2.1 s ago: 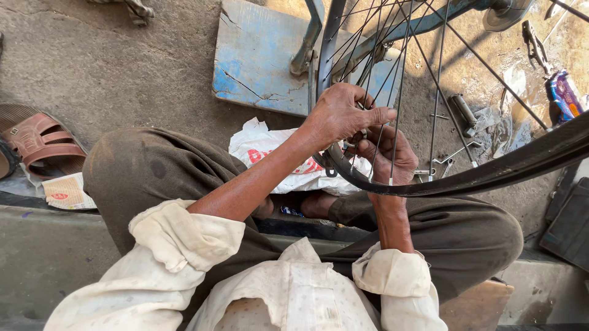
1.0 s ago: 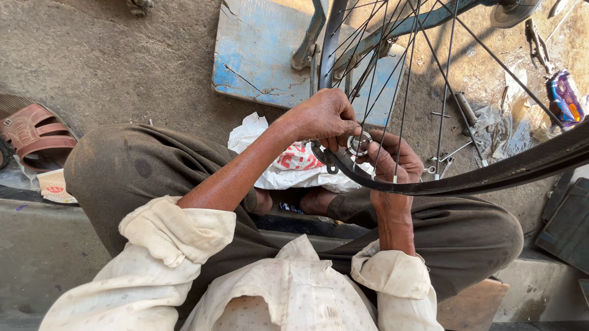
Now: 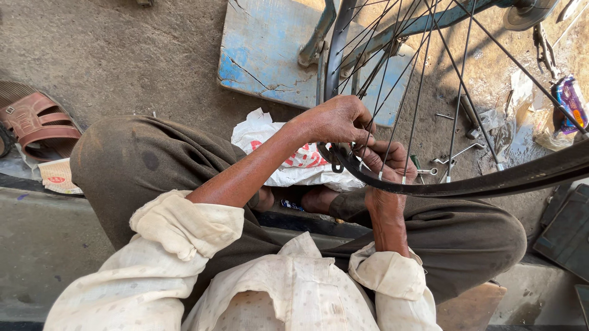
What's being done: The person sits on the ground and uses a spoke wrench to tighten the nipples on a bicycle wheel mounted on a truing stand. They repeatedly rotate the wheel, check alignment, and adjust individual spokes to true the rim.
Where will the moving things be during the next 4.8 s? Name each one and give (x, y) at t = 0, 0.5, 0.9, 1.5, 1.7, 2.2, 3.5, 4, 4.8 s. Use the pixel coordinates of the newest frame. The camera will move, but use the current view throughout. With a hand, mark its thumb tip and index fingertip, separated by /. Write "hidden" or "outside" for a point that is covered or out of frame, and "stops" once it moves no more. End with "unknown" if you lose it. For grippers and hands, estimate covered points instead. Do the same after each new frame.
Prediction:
black spoked bicycle wheel: (446, 87) (436, 95) (427, 99) (423, 102) (416, 98) (403, 85) (402, 77) (412, 83) (413, 84)
round metal spoke wrench: (362, 145) (356, 149) (348, 150) (341, 164) (336, 161) (321, 151) (310, 145) (339, 145) (326, 141)
left hand: (371, 144)/(368, 135) (355, 159)/(358, 149) (348, 160)/(350, 152) (342, 153)/(334, 146) (341, 141)/(334, 135) (313, 154)/(333, 147) (322, 87)/(308, 95) (352, 133)/(334, 88) (328, 138)/(324, 132)
right hand: (366, 153)/(374, 145) (363, 164)/(367, 153) (352, 165)/(356, 151) (348, 170)/(348, 157) (339, 163)/(336, 149) (339, 152)/(322, 148) (318, 145)/(311, 130) (349, 151)/(355, 137) (322, 145)/(328, 134)

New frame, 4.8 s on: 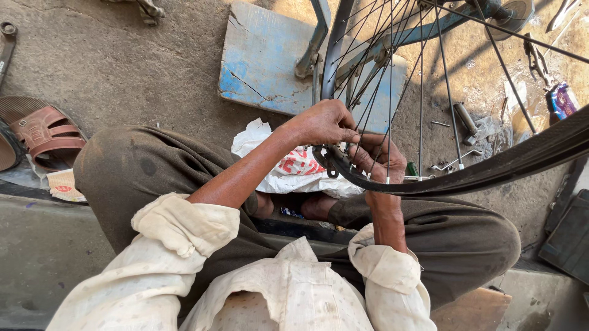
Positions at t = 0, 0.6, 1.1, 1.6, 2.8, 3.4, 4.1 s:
black spoked bicycle wheel: (442, 87) (443, 74) (489, 16) (447, 4) (422, 9) (426, 11) (461, 78)
round metal spoke wrench: (354, 145) (355, 153) (355, 160) hidden hidden hidden (419, 167)
left hand: (355, 142)/(351, 137) (355, 130)/(352, 128) (361, 151)/(358, 146) (361, 132)/(343, 128) (349, 146)/(334, 126) (351, 113)/(338, 103) (314, 88)/(308, 94)
right hand: (352, 148)/(358, 138) (351, 139)/(343, 132) (366, 161)/(360, 148) (352, 131)/(346, 122) (337, 150)/(339, 135) (337, 149)/(342, 136) (450, 174)/(430, 153)

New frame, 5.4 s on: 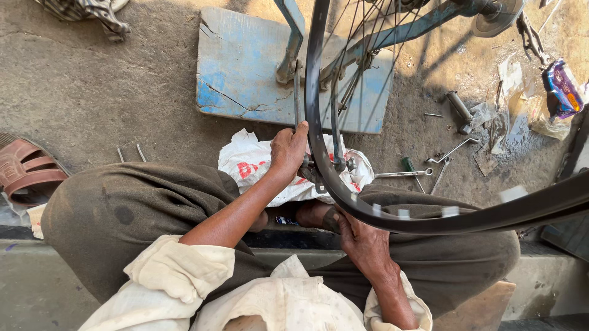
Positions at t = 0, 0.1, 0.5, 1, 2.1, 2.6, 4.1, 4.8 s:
black spoked bicycle wheel: (437, 101) (437, 101) (436, 99) (437, 96) (441, 98) (437, 108) (441, 99) (453, 80)
round metal spoke wrench: hidden hidden hidden hidden hidden hidden (364, 176) (369, 125)
left hand: (306, 122)/(302, 147) (306, 122)/(301, 147) (306, 123)/(300, 147) (307, 120)/(302, 143) (305, 96)/(304, 110) (286, 81)/(300, 100) (354, 116)/(346, 93) (370, 104)/(359, 92)
right hand: (339, 220)/(337, 204) (337, 219)/(336, 203) (335, 217)/(335, 201) (336, 215)/(335, 199) (339, 212)/(338, 199) (338, 213)/(338, 201) (371, 180)/(373, 165) (379, 132)/(382, 117)

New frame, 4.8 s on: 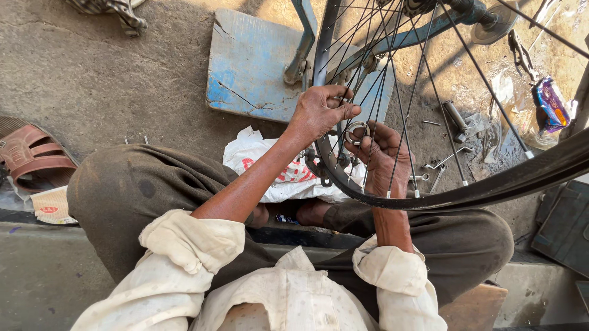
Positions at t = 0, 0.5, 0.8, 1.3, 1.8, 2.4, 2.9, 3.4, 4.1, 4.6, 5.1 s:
black spoked bicycle wheel: (440, 92) (439, 96) (440, 95) (439, 94) (430, 96) (414, 101) (405, 91) (409, 83) (413, 86) (417, 84) (420, 84)
round metal spoke wrench: (357, 132) (364, 133) (364, 132) (358, 133) (339, 145) (323, 157) (312, 157) (318, 155) (328, 152) (357, 140) (343, 143)
left hand: (359, 112)/(350, 100) (368, 117)/(354, 105) (353, 94)/(341, 119) (360, 123)/(361, 126) (340, 145)/(343, 137) (327, 151)/(319, 146) (328, 145)/(320, 139) (324, 155)/(313, 141) (345, 125)/(329, 88) (354, 124)/(336, 89) (346, 119)/(331, 78)
right hand: (366, 140)/(371, 125) (377, 136)/(378, 125) (378, 134)/(379, 122) (365, 133)/(370, 124) (341, 150)/(346, 142) (335, 160)/(337, 143) (325, 151)/(318, 144) (323, 163)/(326, 141) (334, 146)/(336, 145) (369, 136)/(371, 133) (349, 144)/(353, 134)

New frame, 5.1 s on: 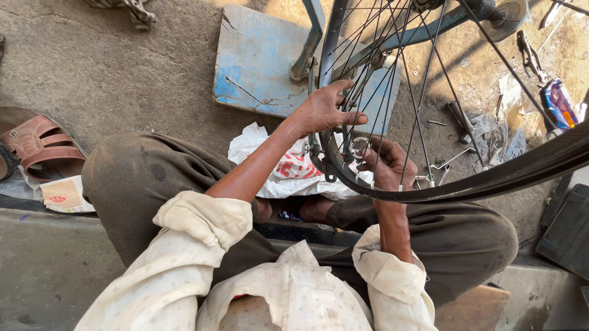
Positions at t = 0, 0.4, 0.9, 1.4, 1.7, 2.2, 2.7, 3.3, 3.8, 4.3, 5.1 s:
black spoked bicycle wheel: (440, 90) (441, 92) (446, 91) (447, 87) (448, 87) (444, 85) (443, 85) (438, 82) (434, 84) (435, 83) (422, 97)
round metal spoke wrench: (361, 148) (352, 147) (349, 144) (348, 146) (354, 153) (351, 154) (350, 150) (345, 147) (341, 149) (338, 148) (348, 153)
left hand: (365, 124)/(349, 82) (384, 134)/(361, 105) (378, 113)/(368, 107) (360, 141)/(364, 133) (364, 150)/(357, 149) (362, 146)/(349, 145) (352, 151)/(354, 151) (351, 149)/(356, 144) (354, 139)/(342, 141) (350, 105)/(348, 112) (382, 125)/(361, 69)
right hand: (367, 149)/(371, 138) (356, 143)/(358, 138) (350, 145)/(354, 137) (356, 148)/(358, 136) (365, 159)/(366, 143) (369, 153)/(358, 147) (366, 156)/(355, 138) (355, 149)/(350, 136) (356, 144)/(344, 134) (352, 144)/(339, 130) (353, 129)/(349, 128)

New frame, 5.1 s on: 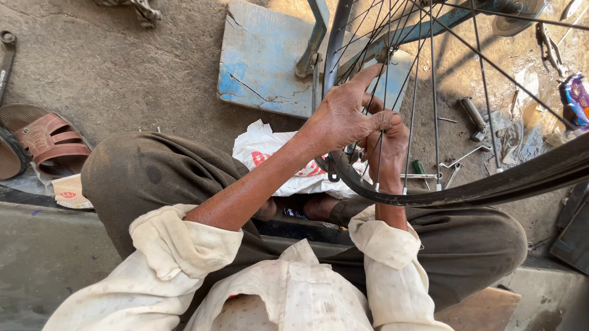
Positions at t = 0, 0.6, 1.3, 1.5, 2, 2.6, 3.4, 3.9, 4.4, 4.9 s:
black spoked bicycle wheel: (444, 92) (450, 97) (453, 93) (455, 94) (456, 89) (451, 83) (454, 75) (452, 76) (455, 74) (460, 74)
round metal spoke wrench: (363, 150) (370, 154) (359, 150) (360, 151) (361, 151) (361, 156) (362, 162) (365, 156) (369, 149) (373, 136)
left hand: (400, 122)/(379, 64) (369, 123)/(358, 94) (367, 115)/(346, 94) (371, 109)/(351, 117) (362, 155)/(358, 147) (370, 139)/(360, 129) (367, 153)/(353, 142) (363, 134)/(355, 112) (392, 83)/(379, 89) (380, 92)/(368, 84)
right hand: (368, 125)/(364, 124) (374, 156)/(380, 142) (361, 153)/(365, 140) (362, 153)/(368, 141) (374, 161)/(378, 144) (362, 144)/(357, 138) (372, 165)/(363, 147) (348, 145)/(354, 126) (378, 150)/(379, 139) (377, 139)/(379, 127)

